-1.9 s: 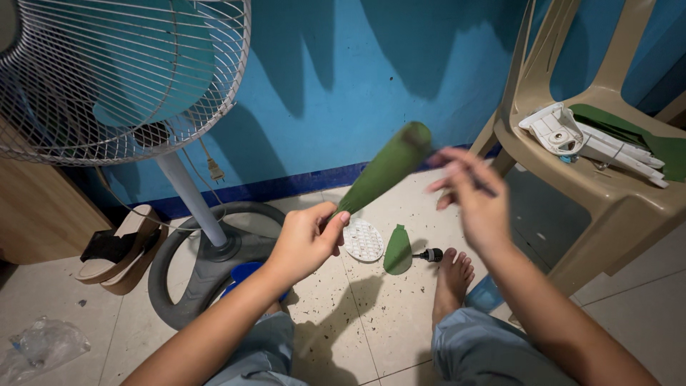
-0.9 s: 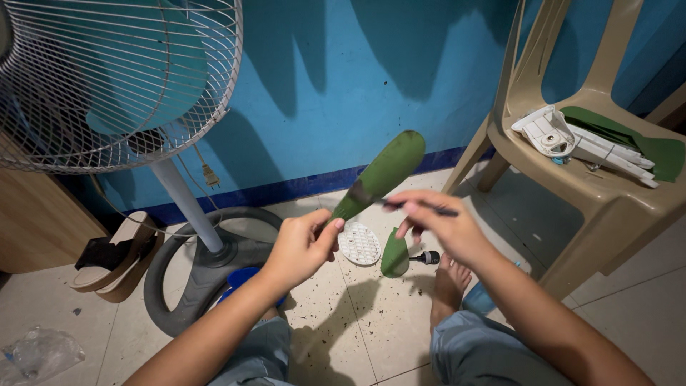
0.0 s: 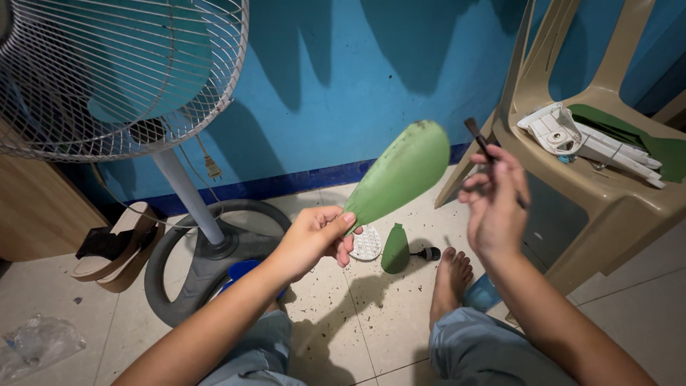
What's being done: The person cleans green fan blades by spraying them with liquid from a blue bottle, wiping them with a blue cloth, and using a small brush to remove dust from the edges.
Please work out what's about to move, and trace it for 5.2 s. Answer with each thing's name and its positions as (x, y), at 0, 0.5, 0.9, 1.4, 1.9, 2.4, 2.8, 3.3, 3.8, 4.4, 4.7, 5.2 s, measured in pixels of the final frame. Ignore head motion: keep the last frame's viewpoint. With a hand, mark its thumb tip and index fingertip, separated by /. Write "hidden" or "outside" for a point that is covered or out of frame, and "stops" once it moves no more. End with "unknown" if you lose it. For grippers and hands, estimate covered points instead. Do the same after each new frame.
green fan blade: (400, 172) (394, 164) (392, 164) (395, 167) (408, 183) (376, 171) (361, 166) (361, 165) (361, 164) (373, 170) (372, 169) (382, 158)
small thin black brush: (493, 159) (472, 164) (462, 180) (477, 164) (467, 157) (481, 157) (409, 216) (442, 180) (432, 204) (468, 157) (473, 159) (484, 172)
left hand: (350, 216)/(358, 233) (346, 212)/(355, 229) (344, 209)/(355, 227) (347, 216)/(347, 224) (358, 235)/(348, 210) (347, 226)/(348, 235) (341, 217)/(348, 219) (342, 218)/(347, 221) (336, 217)/(342, 224) (340, 224)/(343, 231) (342, 225)/(351, 223) (333, 217)/(324, 214)
right hand: (494, 169)/(491, 153) (453, 184)/(443, 174) (443, 192)/(432, 180) (488, 165)/(475, 150) (478, 172)/(473, 151) (498, 165)/(482, 151) (415, 220)/(403, 204) (444, 193)/(432, 176) (449, 198)/(433, 183) (471, 179)/(459, 157) (478, 173)/(464, 154) (493, 173)/(487, 162)

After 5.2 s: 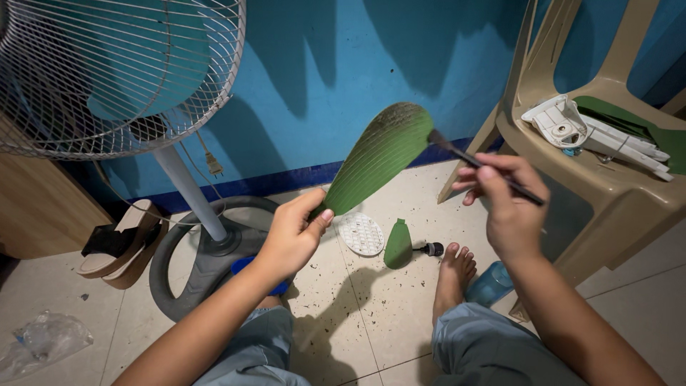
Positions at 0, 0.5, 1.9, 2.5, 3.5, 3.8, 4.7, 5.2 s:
green fan blade: (381, 154) (377, 156) (393, 180) (388, 175) (386, 176) (385, 174) (379, 175) (383, 171)
small thin black brush: (485, 167) (486, 176) (452, 165) (461, 162) (460, 163) (457, 163) (423, 177) (495, 162)
left hand: (331, 214)/(323, 210) (328, 213)/(325, 204) (347, 228)/(349, 232) (345, 225)/(339, 231) (342, 223)/(338, 227) (342, 223)/(338, 226) (339, 224)/(333, 225) (342, 220)/(346, 225)
right hand: (494, 168)/(488, 158) (486, 169)/(478, 165) (444, 180)/(437, 160) (451, 176)/(441, 160) (463, 166)/(445, 159) (461, 167)/(444, 158) (449, 174)/(425, 164) (498, 164)/(494, 151)

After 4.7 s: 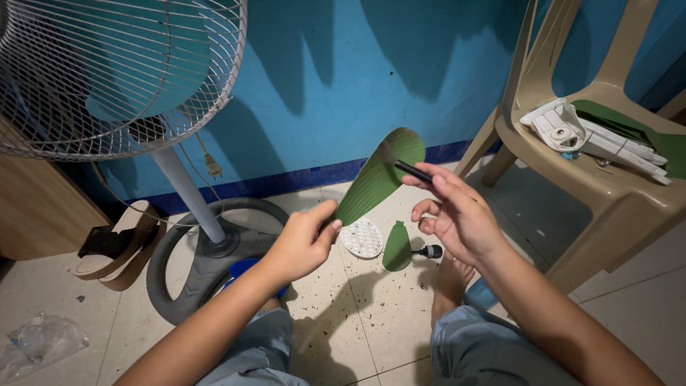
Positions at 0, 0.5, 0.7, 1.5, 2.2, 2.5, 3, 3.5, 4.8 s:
green fan blade: (381, 175) (384, 171) (393, 178) (390, 183) (380, 175) (380, 169) (396, 182) (392, 189) (389, 172)
small thin black brush: (424, 177) (496, 162) (492, 168) (468, 167) (489, 171) (513, 160) (500, 168) (468, 178) (503, 171)
left hand: (340, 223)/(334, 224) (343, 219)/(347, 224) (346, 224)/(347, 231) (343, 228)/(340, 227) (336, 222)/(333, 227) (337, 218)/(343, 221) (343, 227)/(339, 227) (343, 230)/(339, 227) (343, 222)/(350, 224)
right hand: (450, 174)/(427, 164) (499, 165)/(495, 151) (489, 162)/(488, 159) (469, 166)/(463, 162) (486, 166)/(483, 164) (503, 162)/(509, 151) (489, 160)/(486, 155) (464, 174)/(453, 169) (494, 164)/(496, 159)

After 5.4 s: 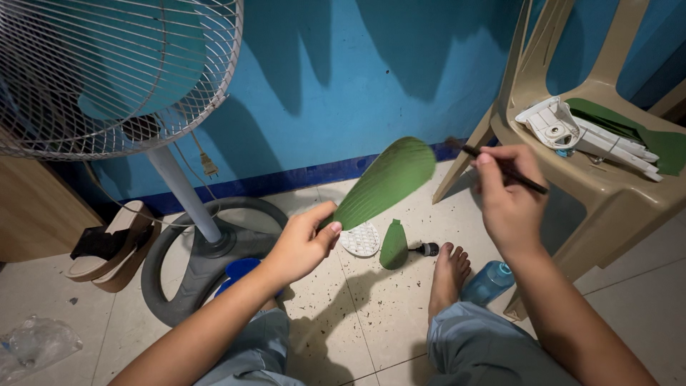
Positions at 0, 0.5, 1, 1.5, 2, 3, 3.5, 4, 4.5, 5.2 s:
green fan blade: (388, 179) (386, 184) (384, 186) (380, 179) (372, 172) (368, 169) (348, 159) (346, 162) (355, 166) (355, 168)
small thin black brush: (496, 165) (419, 203) (437, 174) (478, 169) (436, 200) (459, 158) (507, 153) (497, 152) (602, 214) (605, 236)
left hand: (341, 224)/(335, 229) (342, 227)/(341, 233) (344, 228)/(347, 232) (339, 223)/(340, 227) (339, 217)/(345, 219) (328, 210)/(333, 220) (318, 205)/(324, 212) (318, 205)/(324, 213) (324, 208)/(330, 215) (325, 209)/(330, 216)
right hand: (478, 157)/(479, 154) (422, 193)/(419, 182) (416, 184)/(409, 172) (452, 170)/(449, 164) (440, 190)/(435, 185) (439, 187)/(430, 163) (534, 157)/(507, 135) (518, 157)/(499, 140) (590, 220)/(580, 227) (587, 223)/(580, 222)

